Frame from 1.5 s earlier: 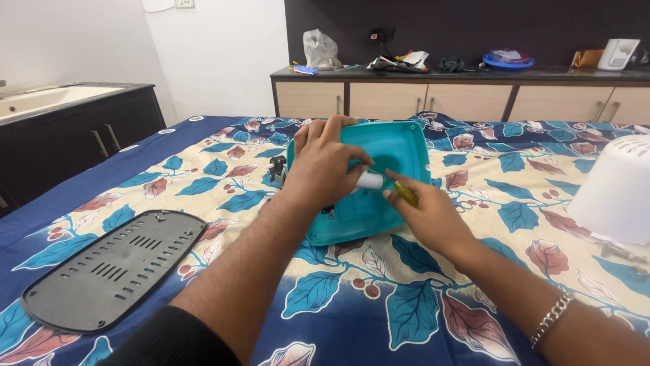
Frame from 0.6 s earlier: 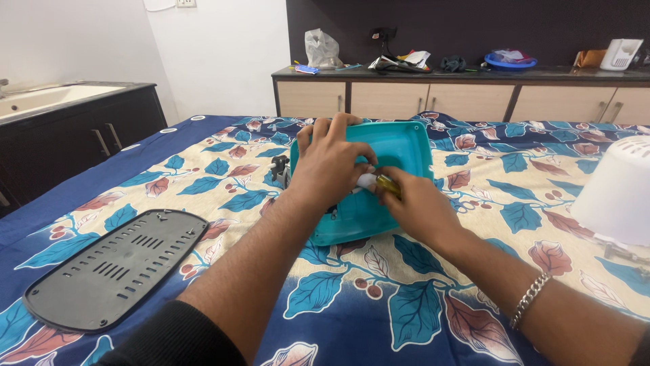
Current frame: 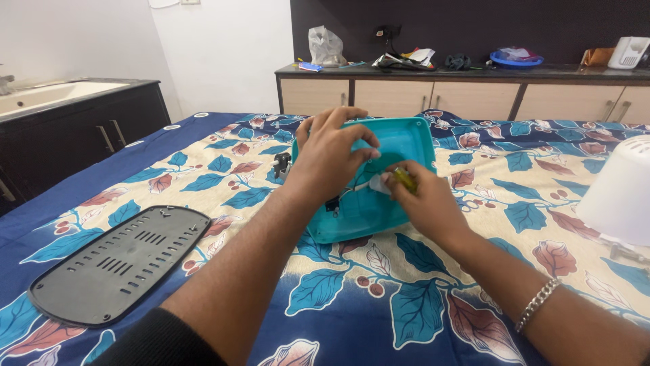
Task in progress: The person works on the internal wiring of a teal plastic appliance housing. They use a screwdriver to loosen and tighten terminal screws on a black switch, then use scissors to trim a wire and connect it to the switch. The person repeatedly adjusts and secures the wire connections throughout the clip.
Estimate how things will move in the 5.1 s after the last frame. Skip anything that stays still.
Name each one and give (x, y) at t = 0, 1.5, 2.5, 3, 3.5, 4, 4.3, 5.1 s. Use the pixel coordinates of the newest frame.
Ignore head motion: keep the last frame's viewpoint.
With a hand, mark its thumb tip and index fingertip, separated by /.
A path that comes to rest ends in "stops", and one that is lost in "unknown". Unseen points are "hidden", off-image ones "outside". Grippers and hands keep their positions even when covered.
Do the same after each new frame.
yellow-handled screwdriver: (404, 180) (384, 204) (374, 221) (378, 210) (418, 196) (413, 203) (409, 211) (439, 176)
white cylindrical capacitor with wires: (380, 184) hidden hidden hidden (384, 219) (386, 218) (387, 219) (408, 172)
left hand: (376, 155)/(374, 151) (316, 200)/(319, 188) (172, 231)/(176, 211) (190, 217)/(191, 200) (362, 203)/(361, 189) (375, 231)/(368, 201) (382, 234)/(377, 218) (333, 177)/(326, 151)
right hand: (386, 179)/(389, 172) (364, 210)/(361, 213) (353, 228)/(351, 229) (357, 216)/(356, 217) (393, 216)/(401, 195) (397, 229)/(399, 199) (396, 230)/(397, 206) (410, 182)/(406, 169)

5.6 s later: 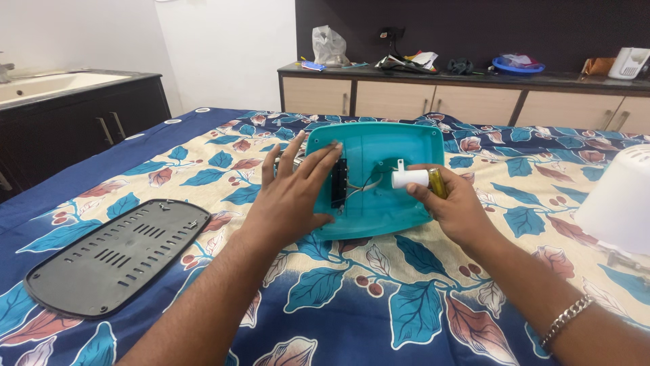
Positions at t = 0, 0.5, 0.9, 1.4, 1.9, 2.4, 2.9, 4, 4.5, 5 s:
yellow-handled screwdriver: (438, 183) (435, 186) (434, 187) (427, 192) (415, 207) (492, 164) hidden hidden hidden (527, 220)
white cylindrical capacitor with wires: (410, 179) (408, 182) (407, 185) (401, 187) (392, 213) (405, 217) hidden (399, 217) (397, 220) (411, 220)
left hand: (328, 229)/(338, 146) (333, 223)/(330, 153) (333, 226)/(328, 153) (335, 224)/(329, 154) (349, 221)/(337, 154) (393, 209)/(397, 186) (428, 225)/(427, 206) (406, 221)/(389, 200) (393, 185)/(392, 193) (376, 181)/(381, 181)
right hand: (410, 186)/(406, 175) (406, 190)/(404, 179) (406, 191)/(403, 181) (399, 200)/(400, 181) (394, 223)/(390, 197) (464, 163)/(466, 171) (489, 212)/(497, 194) (474, 215)/(479, 209) (478, 193)/(483, 193) (415, 191)/(414, 188)

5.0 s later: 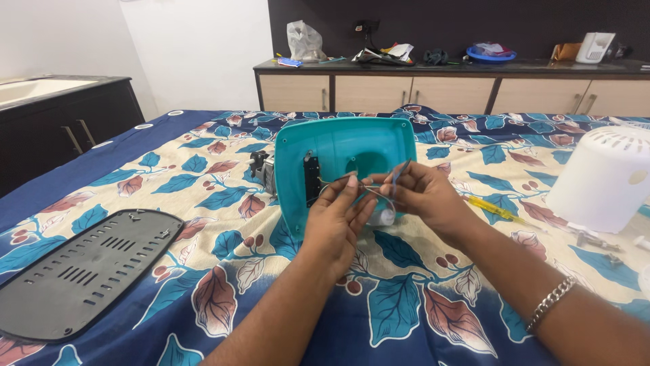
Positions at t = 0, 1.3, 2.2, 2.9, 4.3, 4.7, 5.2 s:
white cylindrical capacitor with wires: (386, 217) (427, 223) (389, 222) (392, 234) (396, 247) (423, 255) (423, 250)
left hand: (349, 180)/(356, 179) (337, 184)/(343, 182) (378, 194)/(369, 197) (369, 196)/(373, 198) (365, 187)/(373, 181) (384, 194)/(389, 189) (391, 196)/(392, 195)
right hand: (389, 188)/(388, 185) (409, 186)/(413, 183) (398, 190)/(402, 185) (391, 186)/(399, 186) (391, 184)/(386, 183) (401, 188)/(398, 199) (406, 205)/(402, 199)

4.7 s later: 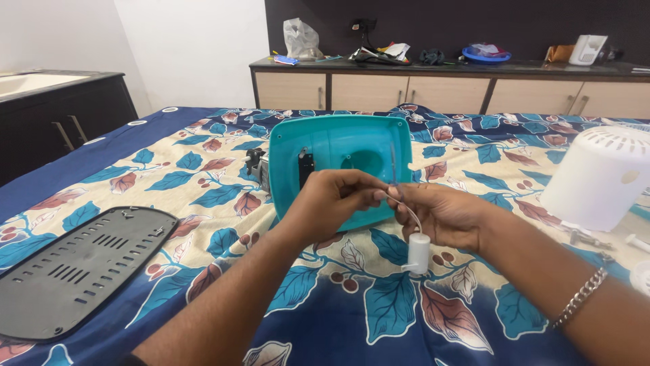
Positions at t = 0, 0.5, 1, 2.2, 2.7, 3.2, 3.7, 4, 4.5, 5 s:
white cylindrical capacitor with wires: (418, 253) (418, 248) (415, 248) (417, 250) (421, 266) (418, 256) (414, 247) (413, 248) (408, 241) (405, 241)
left hand: (380, 192)/(385, 187) (388, 194)/(388, 194) (374, 196)/(376, 196) (380, 208)/(381, 203) (382, 208)/(384, 202) (379, 201)/(378, 206) (387, 202)/(388, 192) (389, 205)/(392, 202) (380, 197)/(385, 199) (382, 200)/(387, 207)
right hand: (397, 187)/(395, 197) (403, 203)/(398, 198) (447, 210)/(454, 204) (414, 184)/(390, 217) (410, 206)/(396, 217) (395, 212)/(396, 203) (394, 203)/(390, 198) (396, 203)/(393, 197) (405, 196)/(400, 191) (395, 206)/(389, 202)

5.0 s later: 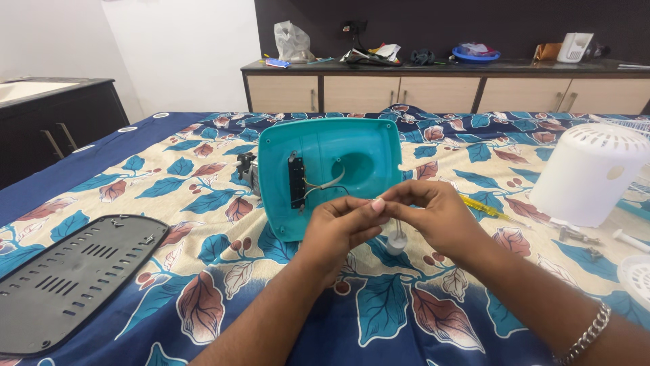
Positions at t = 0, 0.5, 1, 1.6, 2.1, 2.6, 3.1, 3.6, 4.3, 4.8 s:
white cylindrical capacitor with wires: (396, 243) (399, 242) (405, 244) (413, 248) (427, 195) (423, 223) (417, 223) (413, 223) (421, 242) (426, 246)
left hand: (373, 203)/(378, 209) (374, 203)/(382, 208) (371, 197)/(378, 203) (375, 184)/(376, 187) (373, 159)/(381, 151) (388, 167)/(388, 155) (376, 169)/(377, 174) (374, 175)/(378, 174) (374, 197)/(370, 193) (373, 193)/(380, 201)
right hand: (386, 208)/(380, 204) (391, 194)/(389, 198) (391, 199)/(393, 188) (397, 183)/(384, 197) (412, 155)/(402, 155) (411, 153)/(411, 178) (394, 180)/(397, 168) (393, 177)/(383, 184) (389, 187)/(377, 203) (388, 196)/(387, 187)

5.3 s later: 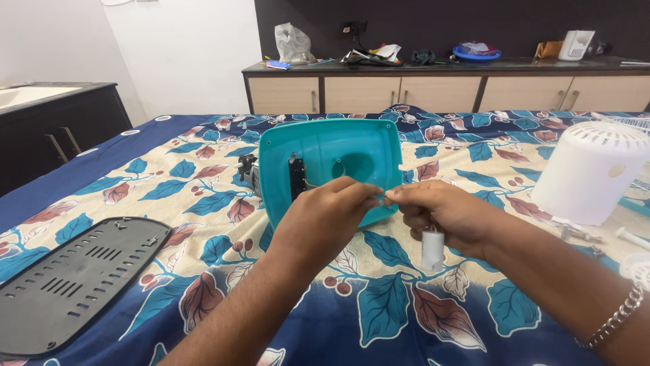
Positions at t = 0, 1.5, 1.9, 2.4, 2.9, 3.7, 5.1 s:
white cylindrical capacitor with wires: (433, 250) (413, 243) (399, 245) (404, 242) (436, 243) hidden (440, 235)
left hand: (377, 201)/(375, 193) (382, 204)/(373, 193) (376, 198)/(374, 200) (377, 203)/(380, 208) (332, 202)/(313, 179) (297, 215)/(306, 206) (299, 200)/(299, 194)
right hand: (394, 193)/(387, 208) (392, 187)/(390, 206) (390, 191)/(380, 204) (397, 182)/(396, 184) (390, 216)/(402, 210) (314, 201)/(316, 187) (315, 205)/(320, 197)

